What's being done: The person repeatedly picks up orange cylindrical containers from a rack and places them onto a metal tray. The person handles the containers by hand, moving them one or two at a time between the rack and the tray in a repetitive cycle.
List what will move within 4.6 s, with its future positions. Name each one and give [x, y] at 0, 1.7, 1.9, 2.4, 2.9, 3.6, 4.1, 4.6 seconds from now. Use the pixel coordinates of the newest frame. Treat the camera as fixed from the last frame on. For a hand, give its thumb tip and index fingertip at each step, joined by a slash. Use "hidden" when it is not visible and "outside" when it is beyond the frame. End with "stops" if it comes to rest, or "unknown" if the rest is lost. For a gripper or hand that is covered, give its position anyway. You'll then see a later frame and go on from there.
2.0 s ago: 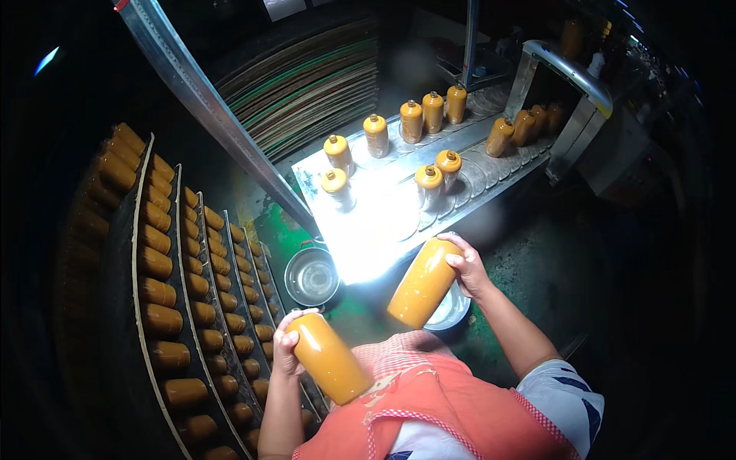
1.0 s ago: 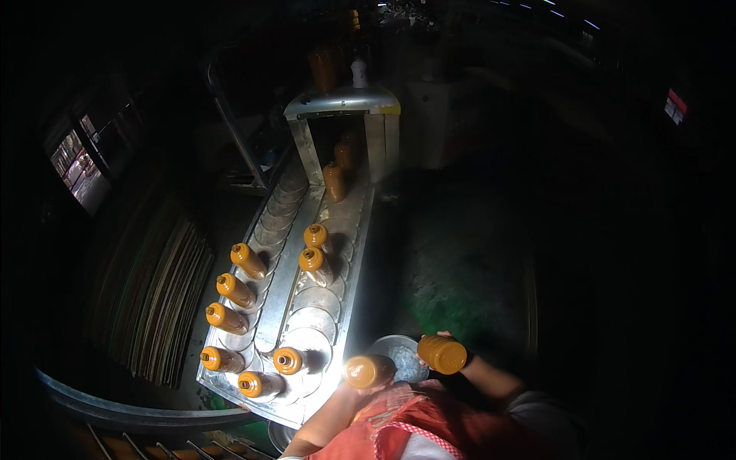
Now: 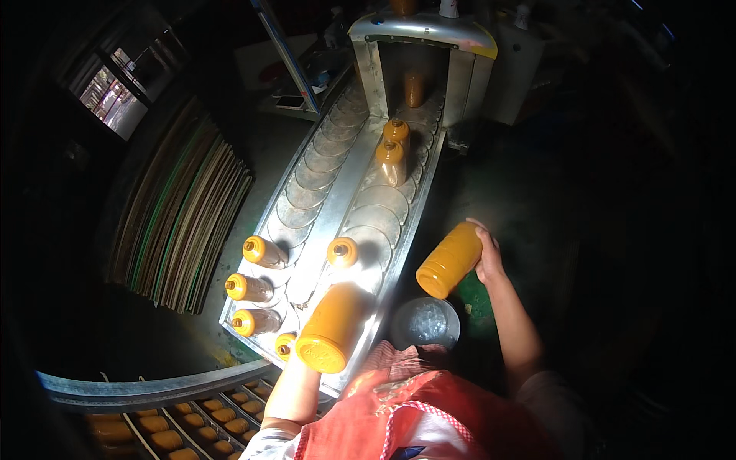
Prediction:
orange ceramic bottle: hidden hidden [115, 447] [115, 447] [115, 447] [111, 420] [151, 452] [393, 338]
left hand: [326, 295]/[344, 288] [243, 429]/[236, 421] outside unknown
right hand: [478, 227]/[466, 220] [364, 263]/[354, 265] [366, 295]/[358, 298] [290, 341]/[281, 345] [187, 423]/[176, 431] [108, 423]/[97, 420] [166, 453]/[143, 454] [392, 313]/[372, 296]

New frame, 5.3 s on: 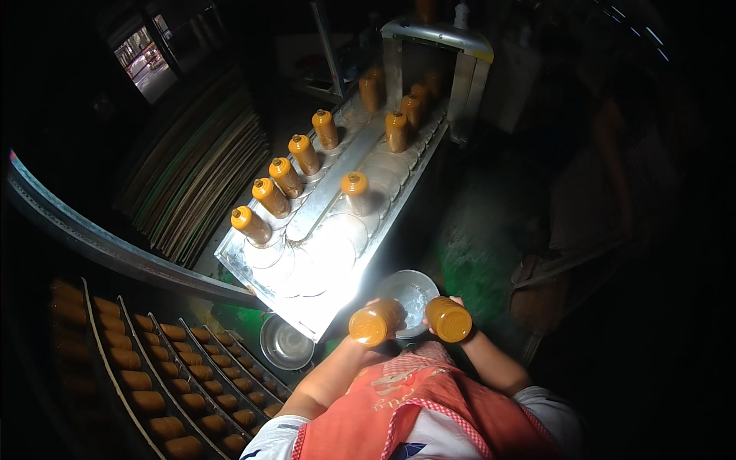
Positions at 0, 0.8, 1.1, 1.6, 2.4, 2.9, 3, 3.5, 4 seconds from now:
orange ceramic bottle: [376, 322] [341, 200] [360, 199] [371, 165] hidden hidden hidden hidden hidden
orange ceramic bottle: [447, 319] [386, 165] [372, 165] [388, 139] hidden hidden hidden hidden hidden
left hand: [383, 306]/[398, 307] [354, 195]/[349, 183] [372, 197]/[370, 186] [356, 210]/[356, 205] unknown
right hand: [435, 312]/[426, 308] [384, 162]/[384, 148] [366, 171]/[363, 158] [423, 170]/[419, 165] [381, 182]/[376, 184] [300, 144]/[287, 146] [266, 151]/[254, 150] unknown

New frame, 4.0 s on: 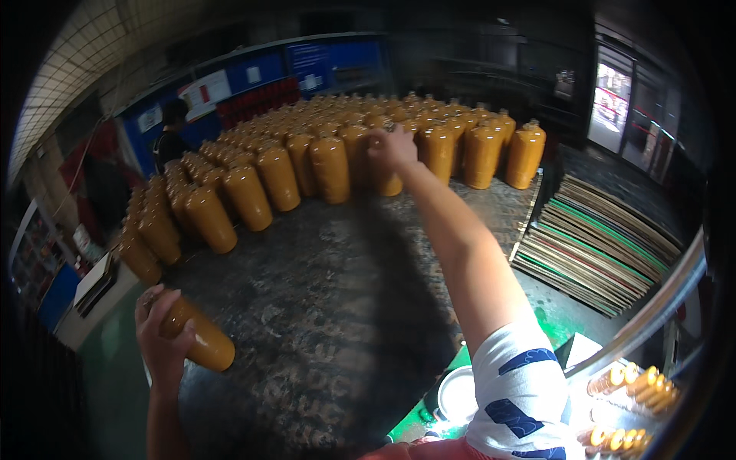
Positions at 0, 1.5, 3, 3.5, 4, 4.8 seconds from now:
orange ceramic bottle: [193, 333] outside hidden hidden hidden hidden
left hand: [186, 326]/[176, 295] outside unknown

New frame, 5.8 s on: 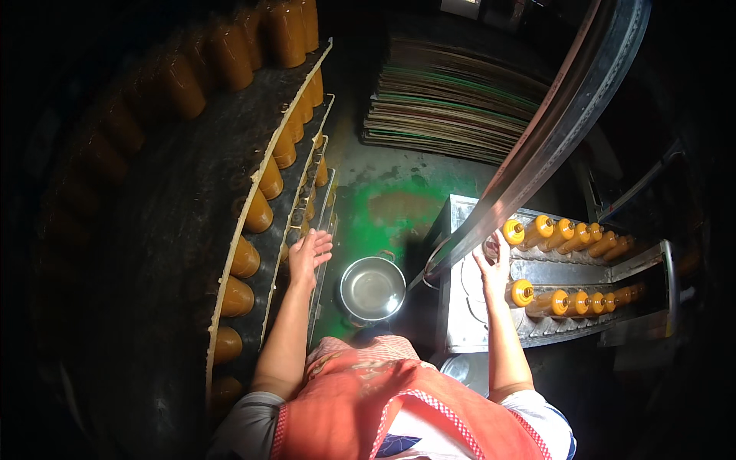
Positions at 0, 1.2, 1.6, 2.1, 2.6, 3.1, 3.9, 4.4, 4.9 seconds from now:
orange ceramic bottle: hidden hidden hidden hidden hidden hidden outside [322, 2] [373, 127]
orange ceramic bottle: hidden hidden hidden hidden hidden hidden outside [323, 7] [379, 58]
left hand: [312, 228]/[324, 232] [423, 148]/[427, 157] [408, 142]/[410, 152] [426, 104]/[426, 115] [479, 104]/[478, 114] [523, 122]/[519, 132] [433, 93]/[418, 101] [308, 10]/outside [374, 159]/[346, 175]
right hand: [474, 254]/[497, 233] [516, 318]/[509, 324] [522, 327]/[514, 337] [525, 328]/[516, 340] [470, 338]/[459, 356] [453, 205]/[462, 233] outside [316, 7]/outside [353, 29]/[330, 46]

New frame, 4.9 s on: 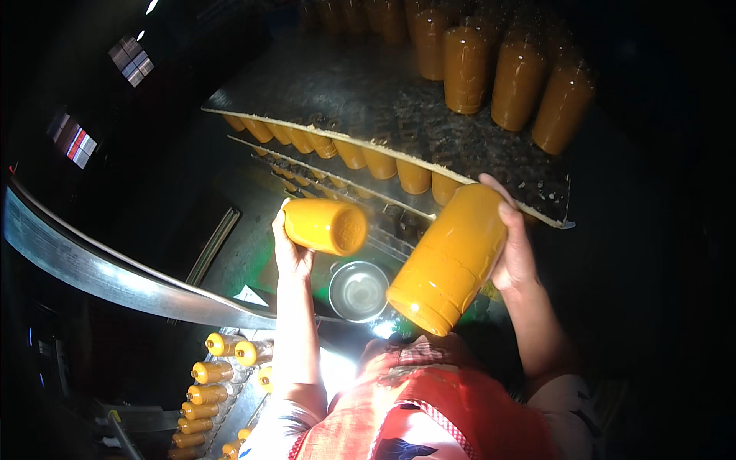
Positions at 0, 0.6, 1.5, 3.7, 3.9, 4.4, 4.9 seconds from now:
orange ceramic bottle: [324, 225] [297, 251] [320, 445] hidden hidden hidden hidden
orange ceramic bottle: [451, 258] [355, 233] [428, 344] hidden hidden hidden hidden
orange ceramic bottle: [466, 69] [466, 69] [466, 69] [466, 69] [466, 69] [466, 69] [562, 82]
orange ceramic bottle: [562, 107] [562, 107] [562, 107] [562, 107] [562, 107] [562, 107] [662, 176]
left hand: [280, 212]/[292, 200] [297, 255]/[314, 245] [301, 437]/[309, 427] outside/[234, 458] [283, 456]/[286, 454] unknown
right hand: [498, 204]/[475, 180] [362, 224]/[337, 235] [423, 337]/[405, 352] outside outside unknown

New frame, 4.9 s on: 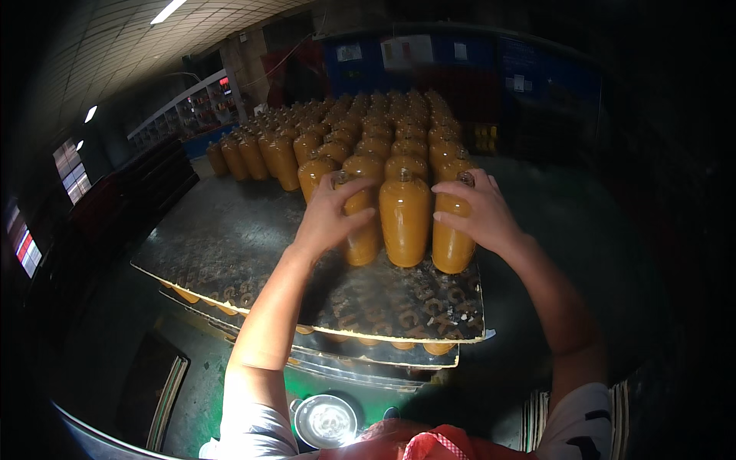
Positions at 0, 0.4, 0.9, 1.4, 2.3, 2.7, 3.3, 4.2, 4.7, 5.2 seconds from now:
orange ceramic bottle: [358, 221] [325, 283] [278, 419] [256, 418] hidden hidden hidden hidden hidden hidden
orange ceramic bottle: [455, 224] [496, 268] [330, 410] [290, 404] outside outside outside hidden hidden hidden
orange ceramic bottle: [405, 219] [405, 219] [405, 219] hidden hidden hidden hidden [399, 221] [395, 229] [321, 377]
orange ceramic bottle: hidden [454, 200] [454, 200] hidden hidden hidden hidden [435, 206] [436, 213] [396, 288]
left hand: [369, 213]/[368, 179] [301, 272]/[286, 248] [258, 419]/[268, 412] [258, 418]/[268, 407] unknown
right hand: [440, 218]/[437, 189] [499, 245]/[505, 219] [357, 373]/[332, 379] [300, 391]/[281, 401] outside outside outside [431, 200]/[429, 176] [434, 207]/[434, 183] [455, 253]/[438, 231]

